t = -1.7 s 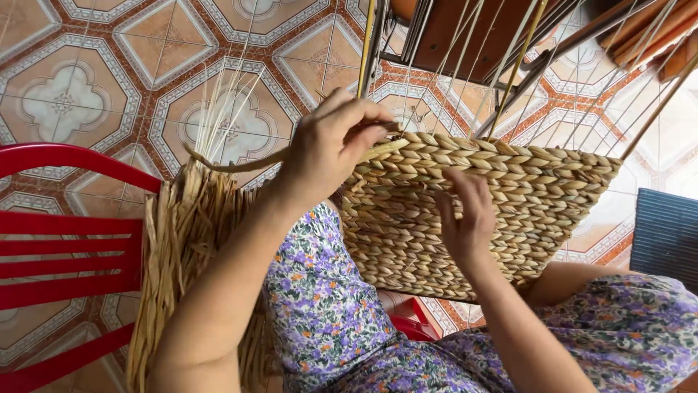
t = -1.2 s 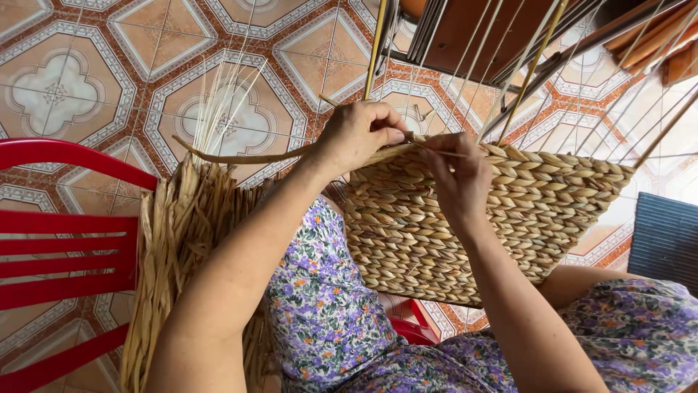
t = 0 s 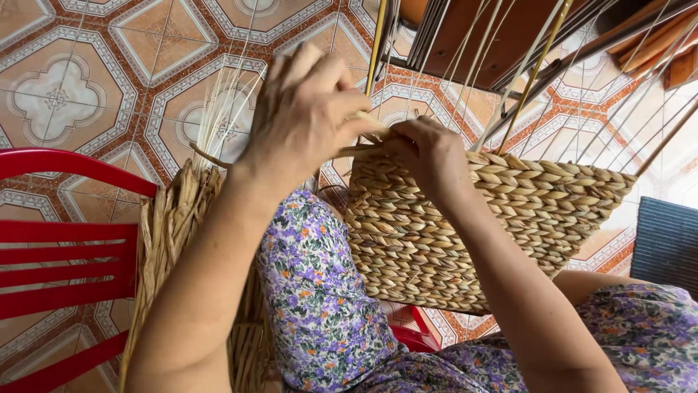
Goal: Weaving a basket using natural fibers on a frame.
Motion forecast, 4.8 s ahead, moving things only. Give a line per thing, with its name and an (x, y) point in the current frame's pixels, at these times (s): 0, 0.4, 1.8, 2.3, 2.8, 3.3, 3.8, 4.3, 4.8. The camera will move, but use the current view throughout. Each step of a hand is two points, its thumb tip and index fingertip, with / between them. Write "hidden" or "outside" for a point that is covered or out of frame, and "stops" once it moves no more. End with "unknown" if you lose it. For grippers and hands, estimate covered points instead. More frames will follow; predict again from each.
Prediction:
long dried fiber strand: (344, 152) (280, 171) (274, 170) (298, 77) (294, 28) (243, 163) (252, 155) (251, 167) (250, 180)
shorter dried fiber strand: (365, 120) (408, 61) hidden hidden (349, 163) (350, 165) (363, 157) (306, 133) (373, 66)
left hand: (382, 131)/(372, 115) (406, 103)/(413, 111) (364, 135)/(365, 128) (381, 135)/(372, 136) (313, 72)/(367, 95) (356, 135)/(342, 109) (356, 148)/(357, 133) (321, 153)/(323, 138) (355, 90)/(356, 89)
right hand: (392, 141)/(395, 130) (417, 133)/(419, 127) (418, 119)/(418, 114) (386, 130)/(392, 121) (389, 125)/(394, 124) (371, 136)/(378, 124) (393, 117)/(399, 116) (352, 149)/(349, 130) (376, 115)/(388, 105)

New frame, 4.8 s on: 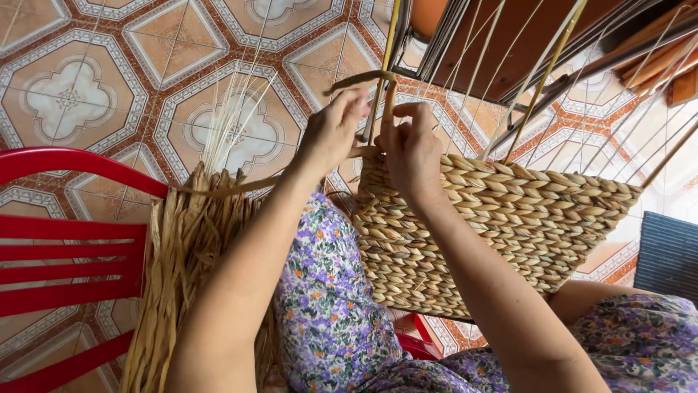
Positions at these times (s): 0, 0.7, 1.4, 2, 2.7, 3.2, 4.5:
long dried fiber strand: (262, 183) (303, 183) (303, 183) (268, 182) (343, 125) (403, 80) (428, 268)
shorter dried fiber strand: (382, 76) (370, 71) (274, 99) (227, 59) (307, 108) (309, 111) (405, 66)
left hand: (368, 99)/(367, 98) (333, 113)/(337, 114) (373, 189)/(376, 175) (352, 154)/(360, 153) (361, 144)/(374, 144) (358, 137)/(359, 135) (381, 132)/(378, 129)
right hand: (386, 124)/(398, 114) (399, 99)/(392, 95) (341, 126)/(353, 121) (329, 116)/(341, 112) (391, 131)/(393, 118) (383, 137)/(391, 129) (395, 138)/(394, 133)

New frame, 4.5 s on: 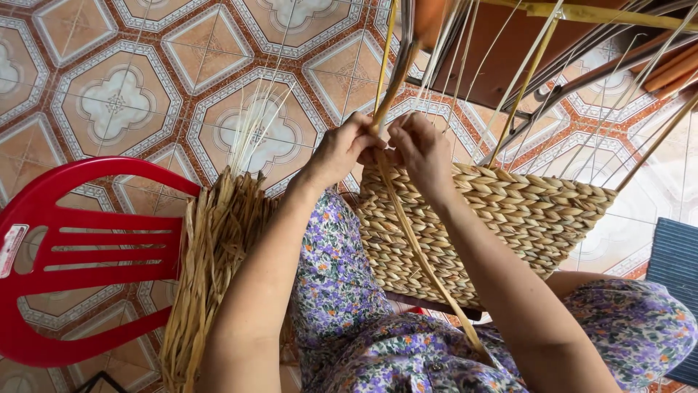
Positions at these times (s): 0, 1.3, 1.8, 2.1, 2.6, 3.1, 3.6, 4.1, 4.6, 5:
long dried fiber strand: (420, 257) (561, 136) (543, 84) (518, 68) (552, 171) (539, 175) (545, 171) (543, 185) (466, 197) (536, 199)
shorter dried fiber strand: (398, 74) hidden (404, 156) (413, 170) (447, 186) (446, 230) (419, 74) (483, 132) (543, 187) (521, 178)
left hand: (376, 133)/(375, 131) (379, 165)/(392, 145) (390, 148)/(393, 141) (392, 141)/(393, 137) (411, 145)/(411, 146) (410, 135)/(405, 129) (407, 141)/(410, 132) (414, 139)/(414, 143) (426, 141)/(429, 143) (423, 151)/(417, 133)
right hand: (388, 138)/(388, 134) (435, 143)/(428, 137) (416, 135)/(411, 134) (428, 133)/(419, 135) (444, 168)/(468, 168) (438, 196)/(421, 189) (428, 142)/(435, 134) (426, 153)/(430, 142) (460, 179)/(468, 178) (447, 191)/(463, 183)

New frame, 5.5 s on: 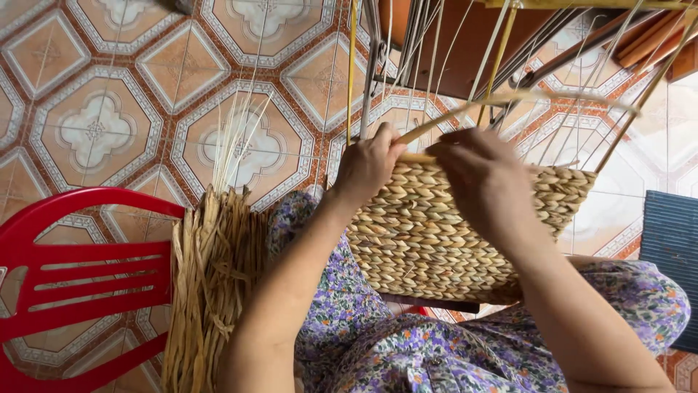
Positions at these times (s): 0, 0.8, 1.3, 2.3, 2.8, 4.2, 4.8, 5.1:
long dried fiber strand: (502, 98) (536, 143) (498, 170) (438, 152) (513, 151) (466, 197) (512, 181) (535, 185)
shorter dried fiber strand: (420, 158) (458, 211) (460, 212) (510, 116) (415, 170) (455, 68) (465, 208) (470, 218)
left hand: (404, 145)/(396, 144) (413, 141)/(417, 142) (373, 135)/(369, 132) (419, 146)/(414, 147) (420, 144)/(416, 148) (420, 132)/(425, 133) (434, 136)/(435, 135) (435, 145)/(437, 127)
right hand: (442, 152)/(438, 143) (452, 168)/(473, 168) (465, 184)/(493, 200) (451, 144)/(446, 133) (434, 157)/(440, 137) (462, 131)/(456, 136) (476, 170)/(493, 166) (460, 206)/(448, 190)

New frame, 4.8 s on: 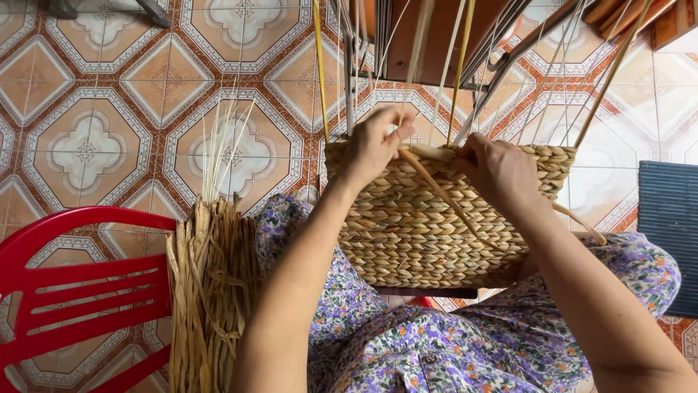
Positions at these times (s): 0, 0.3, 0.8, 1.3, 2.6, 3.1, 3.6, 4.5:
long dried fiber strand: (491, 169) (512, 172) (493, 196) (476, 219) (440, 63) (469, 108) (496, 152) (478, 185)
shorter dried fiber strand: (447, 200) (452, 210) (448, 74) (461, 56) hidden hidden (481, 178) (466, 102)
left hand: (410, 131)/(412, 130) (410, 140)/(412, 122) (419, 135)/(419, 131) (436, 140)/(439, 137) (440, 150)/(432, 145) (438, 132)/(434, 131) (432, 144)/(432, 134) (456, 134)/(455, 141)
right hand: (455, 161)/(472, 156) (439, 199)/(426, 183) (425, 145)/(432, 137) (461, 158)/(470, 143) (452, 115)/(455, 103) (468, 113)/(466, 91) (525, 145)/(504, 146) (476, 134)/(478, 136)

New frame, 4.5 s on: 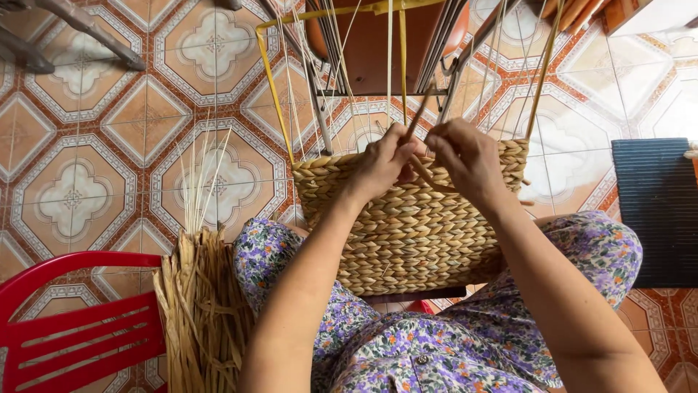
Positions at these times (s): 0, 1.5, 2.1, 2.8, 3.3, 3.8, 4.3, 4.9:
woven basket on yellow frame: (412, 221) (408, 218) (406, 223) (409, 221) (408, 221) (408, 237) (409, 235) (405, 230)
long dried fiber strand: (442, 187) (475, 185) (474, 168) (473, 149) (493, 143) hidden hidden hidden
shorter dried fiber strand: (420, 109) (459, 147) (458, 156) (457, 168) (449, 164) hidden hidden hidden
left hand: (414, 140)/(415, 147) (415, 136)/(424, 143) (427, 149)/(427, 147) (438, 141)/(437, 145) (436, 134)/(433, 126) (441, 154)/(443, 148) (453, 159)/(456, 157) (283, 199)/(288, 187)
right hand: (431, 138)/(434, 140) (480, 151)/(490, 151) (458, 143)/(448, 128) (474, 157)/(493, 152) (474, 179)/(453, 167) (461, 152)/(459, 141) (464, 170)/(473, 158) (467, 160)/(475, 158)

